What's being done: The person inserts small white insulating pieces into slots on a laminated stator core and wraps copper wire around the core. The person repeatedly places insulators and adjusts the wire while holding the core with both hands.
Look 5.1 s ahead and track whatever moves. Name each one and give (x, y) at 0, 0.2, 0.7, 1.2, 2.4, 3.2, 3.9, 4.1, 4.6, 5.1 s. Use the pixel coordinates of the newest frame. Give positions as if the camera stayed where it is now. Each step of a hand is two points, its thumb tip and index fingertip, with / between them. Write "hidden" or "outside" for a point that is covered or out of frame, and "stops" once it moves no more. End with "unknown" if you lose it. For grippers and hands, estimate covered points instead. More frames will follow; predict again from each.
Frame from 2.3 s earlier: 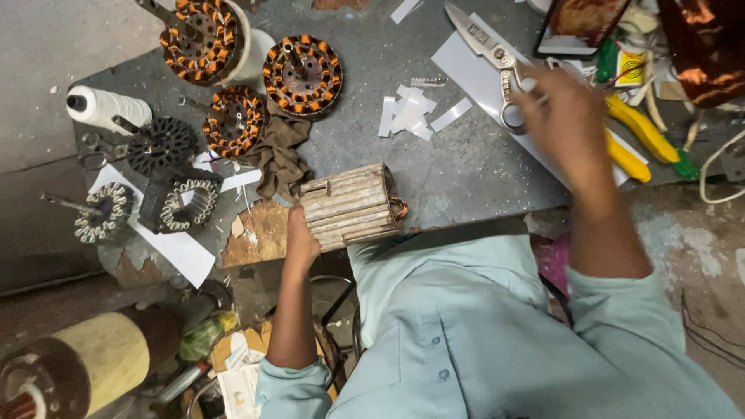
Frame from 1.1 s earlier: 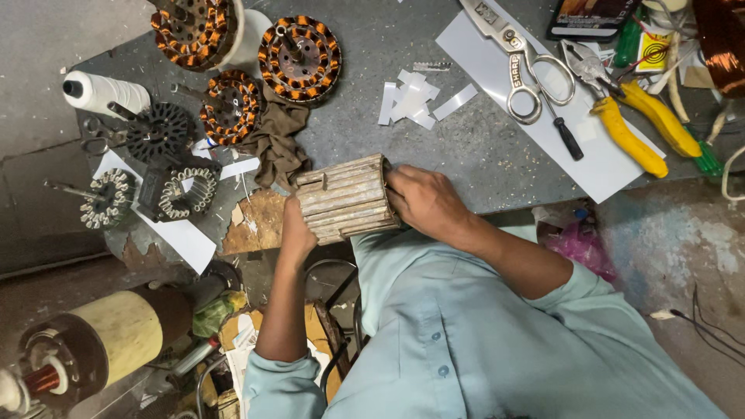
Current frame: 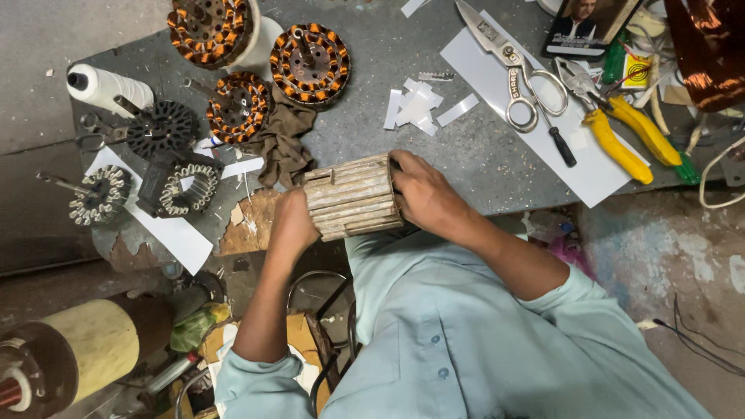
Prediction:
ribbed metal motor stator housing: (352, 197) (351, 199) (342, 204) (317, 219) (321, 212) (340, 203) stops
left hand: (323, 213)/(320, 200) (325, 210)/(323, 197) (323, 221)/(313, 196) (283, 231)/(264, 210) (298, 234)/(282, 204) (311, 211)/(311, 194) (306, 219)/(307, 199) (308, 217)/(311, 190) (321, 202)/(326, 190) (310, 216)/(311, 198)
right hand: (393, 195)/(382, 171) (391, 193)/(381, 170) (387, 195)/(385, 179) (384, 205)/(383, 197) (384, 205)/(384, 197) (387, 197)/(386, 186) (384, 200)/(384, 185) stops

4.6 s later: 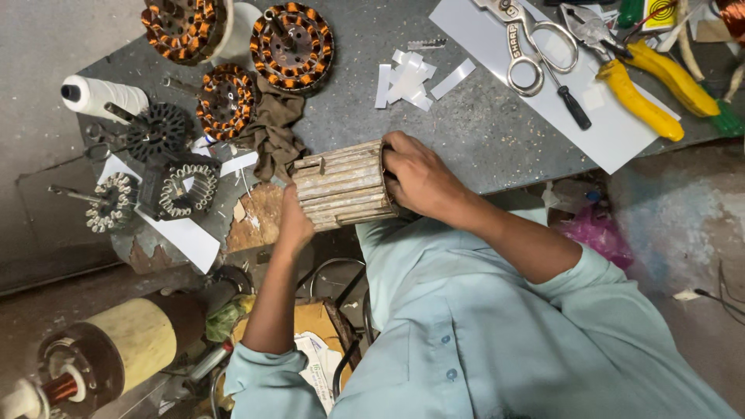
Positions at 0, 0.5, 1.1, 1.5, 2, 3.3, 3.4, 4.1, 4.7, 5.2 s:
ribbed metal motor stator housing: (343, 185) (345, 185) (345, 185) (346, 185) (345, 185) (348, 185) (348, 188) (355, 193) (363, 187) (363, 178)
left hand: (324, 189)/(328, 176) (313, 205)/(313, 186) (312, 204)/(315, 184) (314, 201)/(319, 181) (311, 201)/(318, 177) (317, 202)/(320, 178) (311, 199)/(318, 175) (327, 199)/(331, 173) (331, 193)/(336, 175) (331, 184)/(335, 166)
right hand: (384, 179)/(380, 160) (384, 177)/(382, 159) (384, 177)/(379, 156) (386, 178)/(380, 160) (386, 177)/(380, 160) (387, 182)/(381, 164) (384, 187)/(379, 166) (516, 256)/(526, 244) (516, 252)/(516, 234) outside

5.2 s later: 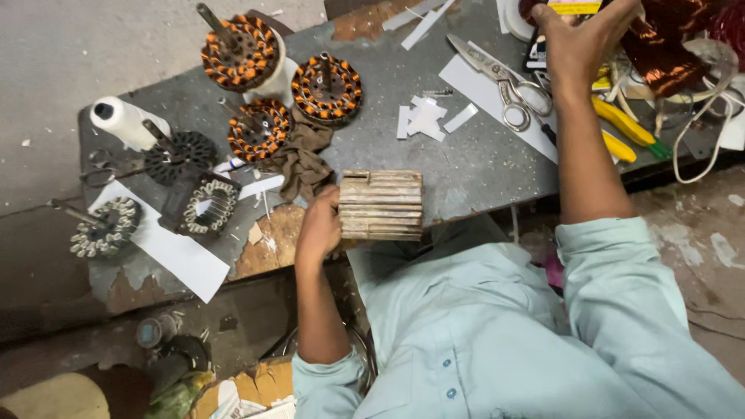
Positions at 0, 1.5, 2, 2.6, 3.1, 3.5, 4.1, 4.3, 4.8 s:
ribbed metal motor stator housing: (381, 205) (380, 204) (380, 206) (374, 213) (337, 233) (304, 247) (310, 246) (317, 248) (323, 245)
small black-handled screwdriver: (547, 130) (547, 130) (547, 130) (558, 132) (462, 203) hidden hidden hidden (451, 200)
left hand: (350, 210)/(355, 193) (347, 213)/(353, 192) (348, 212)/(355, 194) (349, 215)/(353, 195) (314, 236)/(299, 218) (286, 241)/(270, 224) (294, 244)/(273, 223) (297, 245)/(274, 226) (306, 249)/(286, 229)
right hand: (541, 22)/outside (541, 25)/outside (544, 47)/(637, 1) (557, 142)/(559, 127) (469, 217)/(457, 204) (423, 216)/(415, 211) (415, 224)/(411, 221) (438, 229)/(422, 217) (462, 217)/(452, 206)

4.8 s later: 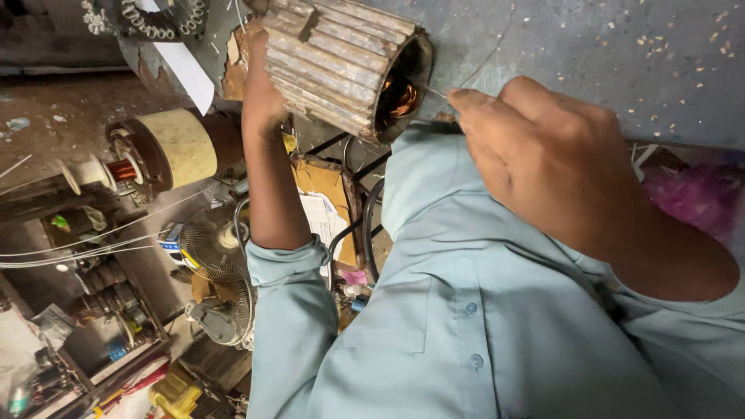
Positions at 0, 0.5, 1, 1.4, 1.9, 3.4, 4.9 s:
ribbed metal motor stator housing: (341, 65) (317, 70) (336, 66) (331, 69) (345, 72) (326, 77) (311, 82)
small black-handled screwdriver: (440, 94) (430, 96) (421, 97) (417, 93) (412, 95) hidden hidden
left hand: (313, 68)/(294, 30) (295, 66)/(271, 28) (307, 59)/(290, 16) (287, 60)/(266, 27) (308, 59)/(286, 21) (279, 52)/(267, 22) (284, 66)/(260, 29)
right hand: (461, 126)/(450, 101) (412, 114)/(410, 99) (463, 138)/(438, 98) (441, 126)/(434, 101) (441, 132)/(421, 105) (419, 108)/(427, 102) (432, 131)/(418, 97)

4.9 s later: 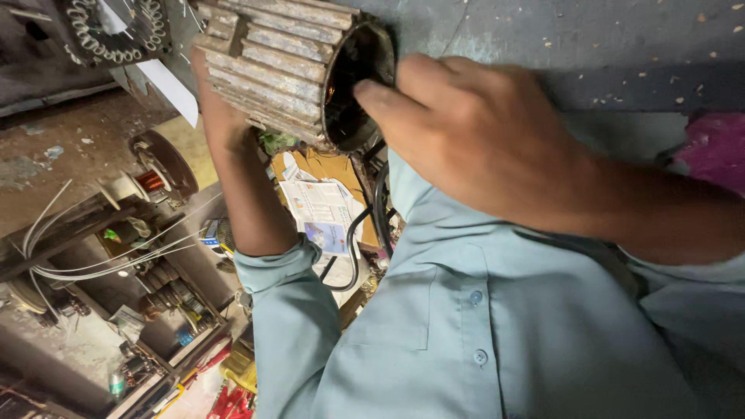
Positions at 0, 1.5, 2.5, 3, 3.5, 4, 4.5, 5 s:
ribbed metal motor stator housing: (291, 70) (328, 66) (314, 55) (294, 58) stops
small white insulating strip: hidden hidden hidden outside (485, 81) (441, 155) (434, 163) (511, 125)
left hand: (256, 60)/(226, 22) (291, 55)/(269, 9) (290, 42)/(283, 6) (229, 146)/(218, 137) (470, 203)/(458, 154) (439, 150)/(449, 126) (436, 163)/(444, 151) (261, 151)/(268, 147)
right hand: (401, 125)/(377, 89) (519, 27)/outside (376, 64)/(381, 63) (606, 32)/outside (517, 189)/(473, 171) (437, 179)/(431, 153) (439, 177)/(437, 168) (537, 135)/(536, 145)

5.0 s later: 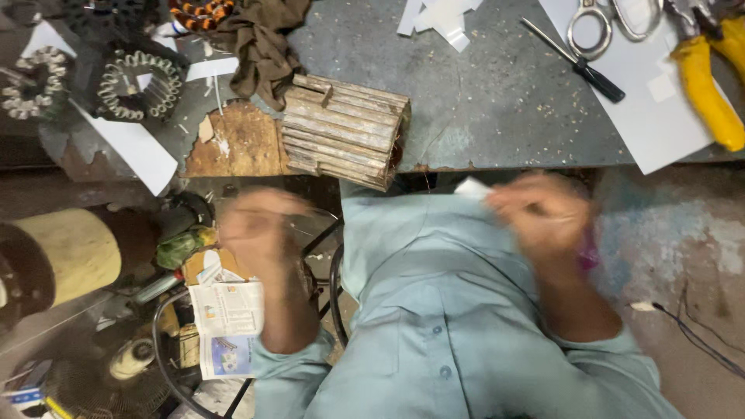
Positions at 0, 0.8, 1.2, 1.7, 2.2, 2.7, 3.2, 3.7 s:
ribbed metal motor stator housing: (345, 132) (331, 137) (324, 136) (337, 136) (341, 131) stops
small white insulating strip: (474, 190) (391, 142) hidden hidden hidden hidden hidden hidden
left hand: (284, 202)/(287, 201) (302, 139)/(298, 89) (304, 132)/(305, 101) (334, 122)/(330, 75) (330, 119)/(333, 72) (329, 116)/(336, 74) stops
right hand: (490, 195)/(491, 201) (400, 151)/(398, 142) (391, 146)/(395, 140) (396, 154)/(397, 145) (393, 151)/(397, 144) (397, 151)/(399, 139) (403, 144)/(404, 139) (396, 142)/(409, 143)

